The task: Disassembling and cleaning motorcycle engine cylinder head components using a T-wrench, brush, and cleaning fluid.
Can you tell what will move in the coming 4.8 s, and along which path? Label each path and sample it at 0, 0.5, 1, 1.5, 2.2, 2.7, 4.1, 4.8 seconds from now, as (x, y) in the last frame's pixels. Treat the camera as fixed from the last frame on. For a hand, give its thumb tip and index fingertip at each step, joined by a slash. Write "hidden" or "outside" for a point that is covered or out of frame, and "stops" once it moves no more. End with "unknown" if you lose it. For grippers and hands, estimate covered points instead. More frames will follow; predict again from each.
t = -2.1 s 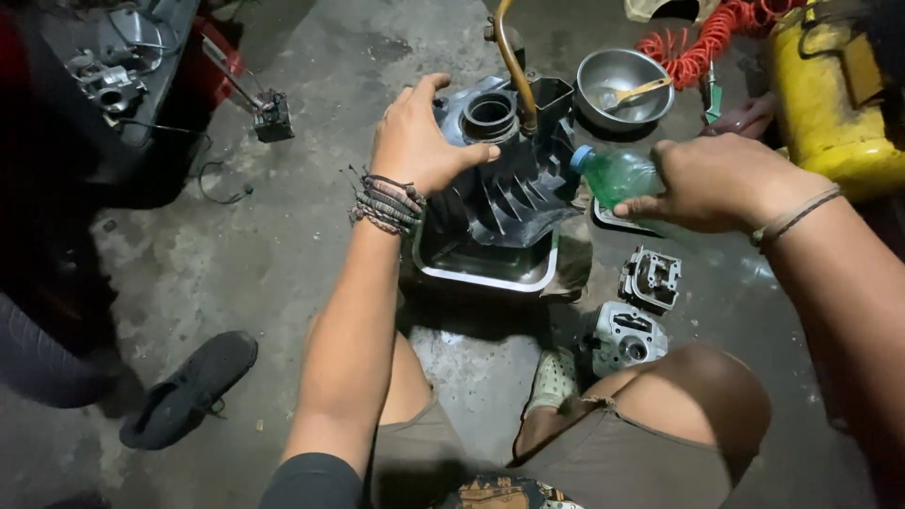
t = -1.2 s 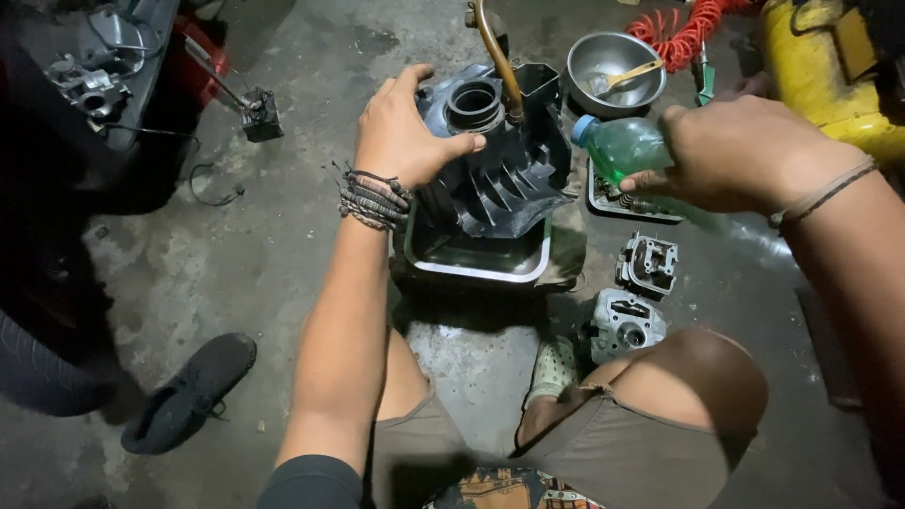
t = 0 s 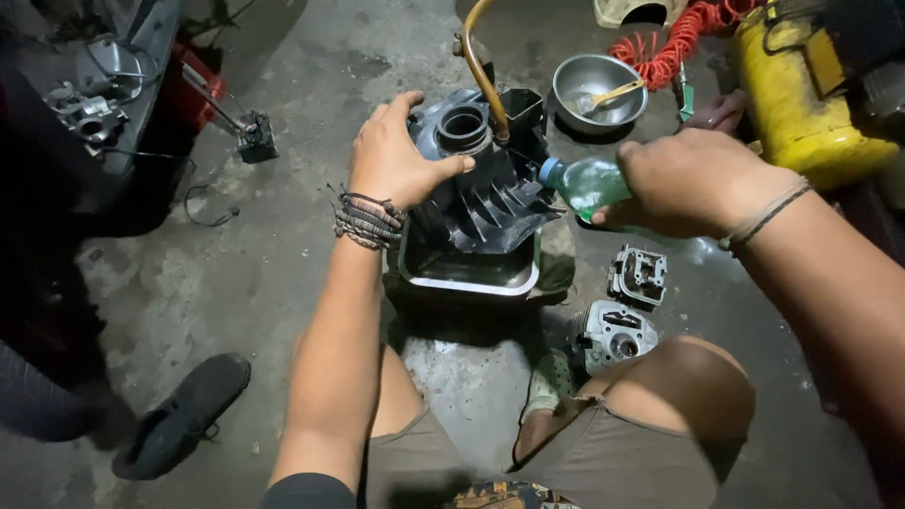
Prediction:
blue-capped plastic bottle of green fluid: (611, 191) (617, 190) (603, 195) (595, 194) (593, 198) (585, 207) (648, 190) (657, 162)
right hand: (596, 219)/(642, 180) (599, 219)/(650, 171) (597, 225)/(633, 176) (587, 226)/(621, 179) (587, 232)/(619, 179) (580, 244)/(610, 190) (644, 218)/(686, 185) (636, 197)/(692, 150)

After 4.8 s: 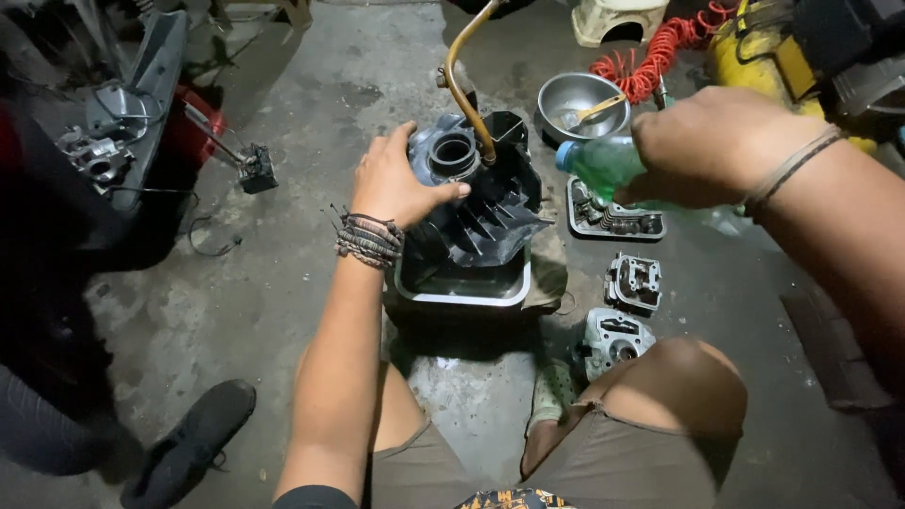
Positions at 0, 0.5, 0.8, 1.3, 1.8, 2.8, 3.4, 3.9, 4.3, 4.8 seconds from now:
black plastic airbox with orange hose: (472, 198) (472, 197) (473, 197) (473, 198) (471, 199) (433, 157) (454, 161) (485, 159) (471, 160) (420, 163)
blue-capped plastic bottle of green fluid: (629, 170) (637, 165) (636, 163) (619, 181) (623, 210) (595, 182) (610, 213) (571, 247) (566, 280) hidden
left hand: (467, 189)/(410, 123) (469, 187)/(411, 123) (468, 186)/(411, 123) (469, 186)/(411, 123) (469, 185)/(411, 123) (400, 153)/(337, 86) (428, 156)/(370, 92) (463, 158)/(413, 94) (448, 160)/(396, 94) (394, 163)/(325, 103)
right hand: (613, 203)/(661, 157) (624, 198)/(675, 154) (623, 198)/(670, 149) (608, 212)/(662, 176) (618, 238)/(655, 198) (586, 187)/(597, 152) (596, 219)/(619, 179) (558, 264)/(573, 238) (556, 297)/(556, 262) (502, 245)/(513, 250)

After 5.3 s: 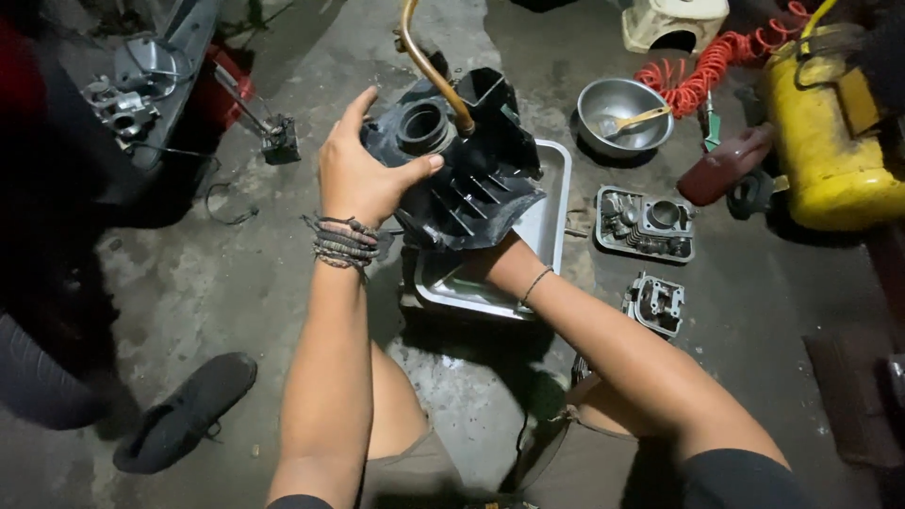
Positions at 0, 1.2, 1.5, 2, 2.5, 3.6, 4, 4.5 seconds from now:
black plastic airbox with orange hose: (455, 167) (503, 207) (494, 208) (491, 200) (500, 194) (510, 205) (515, 212) (526, 204)
dirty white toothbrush: (452, 270) (630, 165) (615, 158) (576, 185) (589, 184) (593, 178) (575, 222) (589, 213)
left hand: (435, 158)/(373, 89) (475, 175)/(449, 123) (472, 176)/(435, 106) (494, 159)/(455, 102) (473, 183)/(432, 107) (474, 219)/(461, 127) (490, 226)/(474, 126) (515, 224)/(479, 123)
right hand: (512, 267)/(523, 274) (640, 192)/(632, 164) (635, 179)/(627, 158) (564, 209)/(572, 186) (579, 197)/(584, 183) (610, 167)/(604, 176) (593, 203)/(581, 195) (610, 208)/(598, 202)

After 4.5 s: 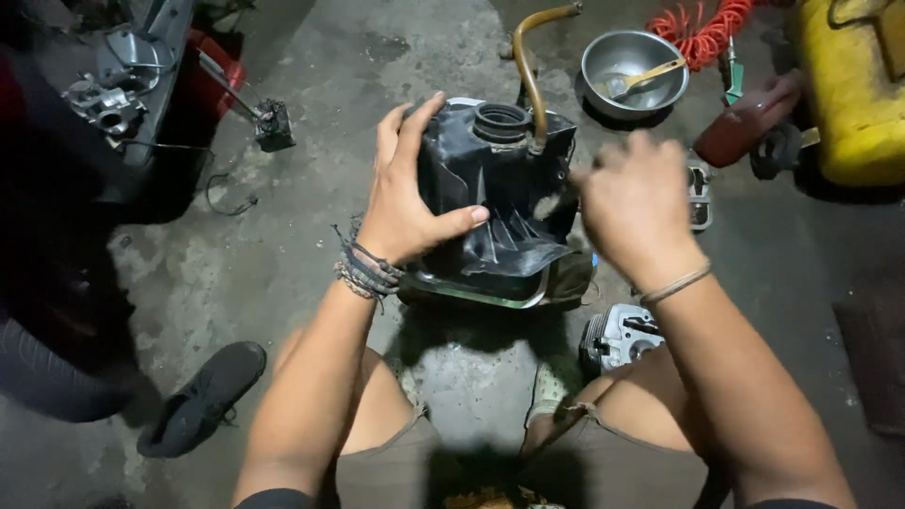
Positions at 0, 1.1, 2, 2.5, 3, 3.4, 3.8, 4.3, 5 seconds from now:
black plastic airbox with orange hose: (495, 188) (499, 191) (503, 198) (508, 202) (507, 201) (504, 198) (505, 194) (508, 199) (502, 194)
dirty white toothbrush: (566, 194) (581, 188) (569, 222) (560, 224) (578, 221) (562, 221) (579, 206) (580, 199) (577, 193)
left hand: (484, 211)/(438, 102) (493, 215)/(440, 102) (487, 238)/(452, 108) (487, 236)/(455, 111) (489, 247)/(454, 111) (487, 242)/(449, 108) (490, 242)/(451, 108) (486, 244)/(455, 110) (483, 228)/(450, 104)
right hand: (598, 184)/(586, 177) (612, 193)/(611, 199) (606, 210)/(595, 213) (597, 225)/(594, 229) (608, 219)/(598, 221) (595, 218)/(586, 226) (610, 211)/(602, 222) (609, 206)/(599, 208) (600, 191)/(586, 184)

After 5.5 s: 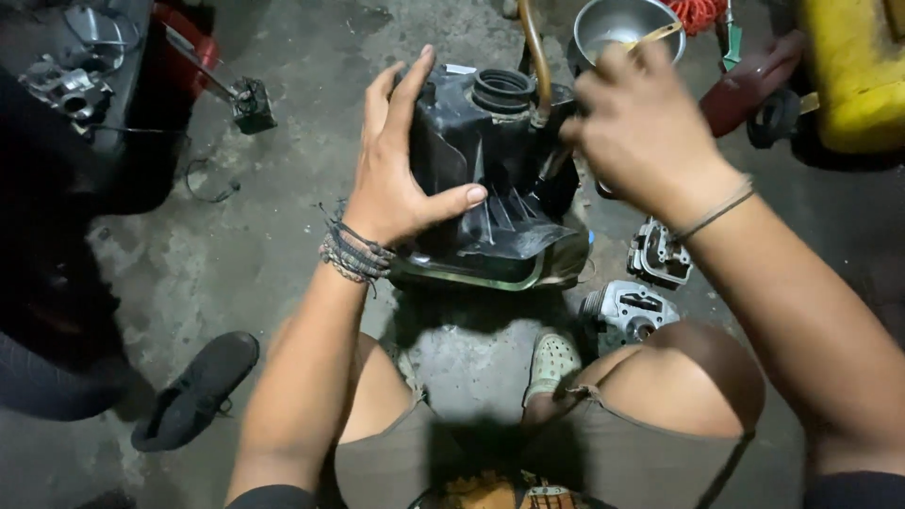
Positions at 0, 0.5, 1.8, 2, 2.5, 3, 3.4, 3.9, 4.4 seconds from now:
dirty white toothbrush: (559, 158) (571, 167) (561, 150) (574, 128) (585, 176) (588, 181) (573, 189) (567, 186) (559, 124)
left hand: (483, 193)/(427, 57) (481, 187)/(422, 56) (476, 196)/(425, 62) (477, 196)/(425, 63) (483, 193)/(425, 63) (495, 208)/(421, 71) (480, 211)/(432, 77) (475, 209)/(433, 71) (465, 191)/(417, 62)
right hand: (583, 125)/(571, 135) (614, 164)/(588, 152) (601, 120)/(581, 110) (610, 105)/(592, 95) (617, 184)/(615, 181) (641, 204)/(623, 190) (620, 199)/(611, 199) (593, 198)/(586, 185) (602, 100)/(582, 94)

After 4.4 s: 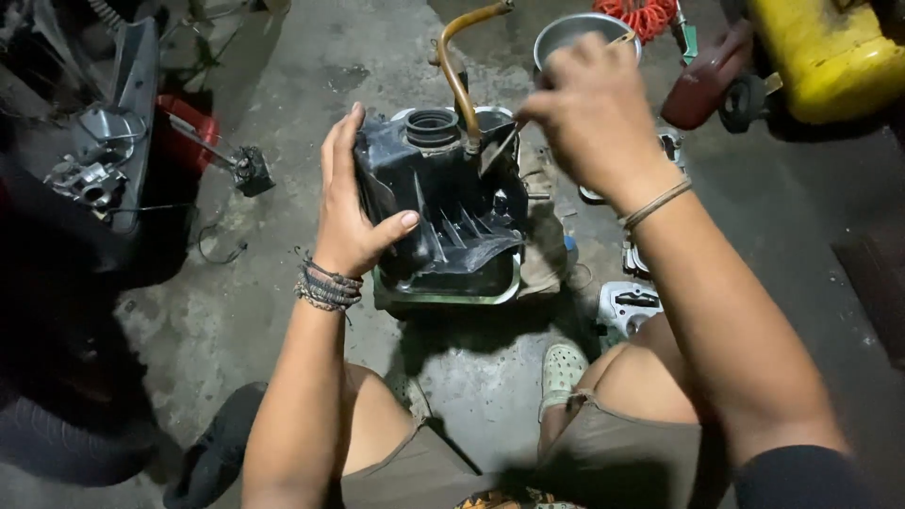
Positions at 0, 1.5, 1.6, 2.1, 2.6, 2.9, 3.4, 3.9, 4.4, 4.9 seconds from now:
black plastic airbox with orange hose: (441, 195) (445, 199) (446, 199) (445, 196) (445, 201) (443, 198) (446, 209) (452, 210) (445, 204) (439, 201)
dirty white toothbrush: (506, 143) (520, 162) (515, 175) (527, 183) (523, 207) (526, 208) (535, 232) (524, 244) (525, 233) (498, 209)
left hand: (416, 215)/(359, 112) (409, 226)/(361, 120) (414, 233)/(368, 117) (425, 238)/(370, 120) (430, 238)/(367, 117) (427, 237)/(367, 120) (423, 251)/(378, 133) (426, 260)/(377, 135) (420, 246)/(361, 128) (419, 239)/(357, 128)
right hand: (539, 117)/(521, 114) (550, 159)/(528, 143) (544, 163)/(531, 153) (548, 179)/(550, 186) (555, 203)/(555, 215) (558, 208)/(555, 218) (575, 248)/(558, 238) (572, 285)/(544, 267) (562, 274)/(539, 256) (554, 242)/(524, 222)

